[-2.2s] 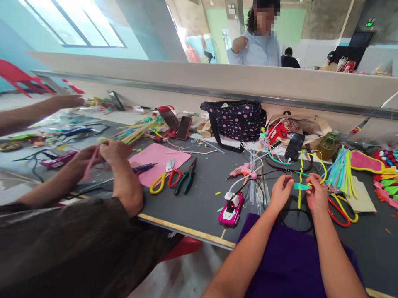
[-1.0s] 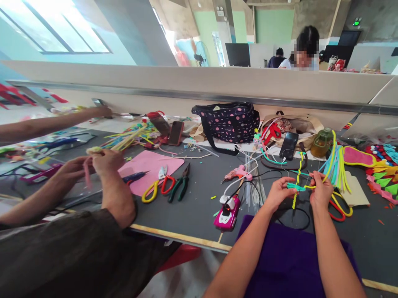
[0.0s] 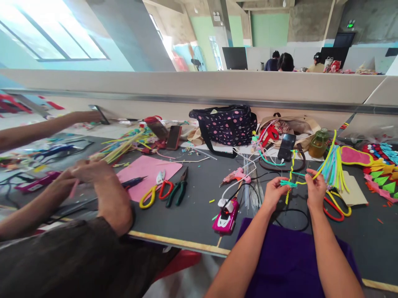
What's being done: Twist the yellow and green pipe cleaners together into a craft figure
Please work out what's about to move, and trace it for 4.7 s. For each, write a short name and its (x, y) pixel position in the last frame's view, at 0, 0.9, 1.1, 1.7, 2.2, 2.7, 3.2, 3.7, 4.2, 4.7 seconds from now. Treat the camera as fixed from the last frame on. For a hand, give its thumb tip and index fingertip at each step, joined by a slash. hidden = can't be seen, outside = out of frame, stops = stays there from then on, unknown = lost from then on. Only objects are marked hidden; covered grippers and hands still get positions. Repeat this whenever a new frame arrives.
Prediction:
left hand: (292, 187)/(289, 181) (288, 183)/(286, 179) (288, 183)/(286, 179) (281, 177)/(284, 178) (279, 177)/(280, 179) (282, 177)/(282, 181) (282, 179)/(282, 184) stops
right hand: (308, 175)/(308, 171) (297, 177)/(297, 176) (296, 178)/(296, 178) (296, 177)/(296, 177) (294, 178)/(293, 180) (291, 179)/(291, 183) (289, 181)/(288, 185) (291, 182)/(290, 185) stops

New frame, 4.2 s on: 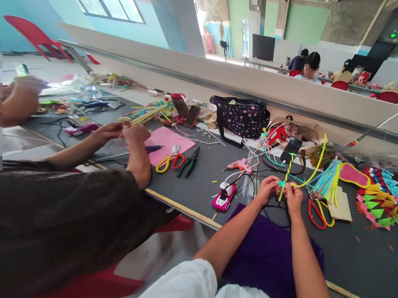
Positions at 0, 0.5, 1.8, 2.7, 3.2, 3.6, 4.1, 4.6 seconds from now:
left hand: (279, 182)/(280, 182) (278, 182)/(278, 183) (278, 182)/(278, 184) (278, 182)/(277, 184) (282, 187)/(282, 186) (284, 187)/(285, 188) (285, 190)/(284, 188) (284, 186)/(282, 187)

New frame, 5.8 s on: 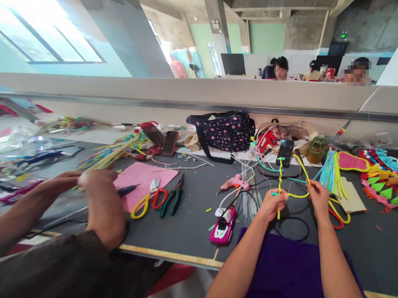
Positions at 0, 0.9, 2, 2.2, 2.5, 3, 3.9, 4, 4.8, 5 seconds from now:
left hand: (288, 196)/(286, 196) (288, 194)/(285, 194) (295, 200)/(293, 200) (294, 198)/(293, 199) (290, 192)/(288, 193) (284, 187)/(282, 181) (290, 191)/(289, 188) (290, 191)/(289, 189) (293, 195)/(291, 193) (293, 195)/(292, 195)
right hand: (308, 184)/(307, 180) (306, 184)/(304, 181) (303, 185)/(304, 178) (305, 184)/(305, 179) (300, 188)/(295, 184) (298, 192)/(293, 191) (302, 185)/(305, 178) (301, 185)/(302, 178) (294, 188)/(294, 190) (293, 188)/(293, 191)

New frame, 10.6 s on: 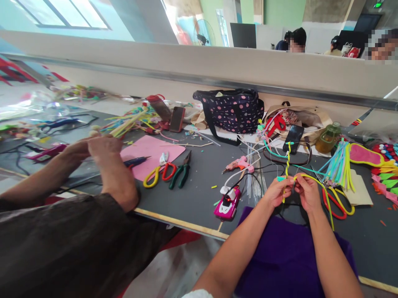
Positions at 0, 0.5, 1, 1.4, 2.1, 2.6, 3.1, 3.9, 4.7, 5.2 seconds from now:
right hand: (298, 177)/(296, 178) (299, 176)/(299, 176) (308, 175)/(309, 168) (301, 177)/(303, 173) (296, 178)/(295, 175) (296, 177)/(295, 177) (296, 177)/(295, 176) (295, 178)/(294, 176) (295, 180)/(294, 180) (294, 179)/(292, 180)

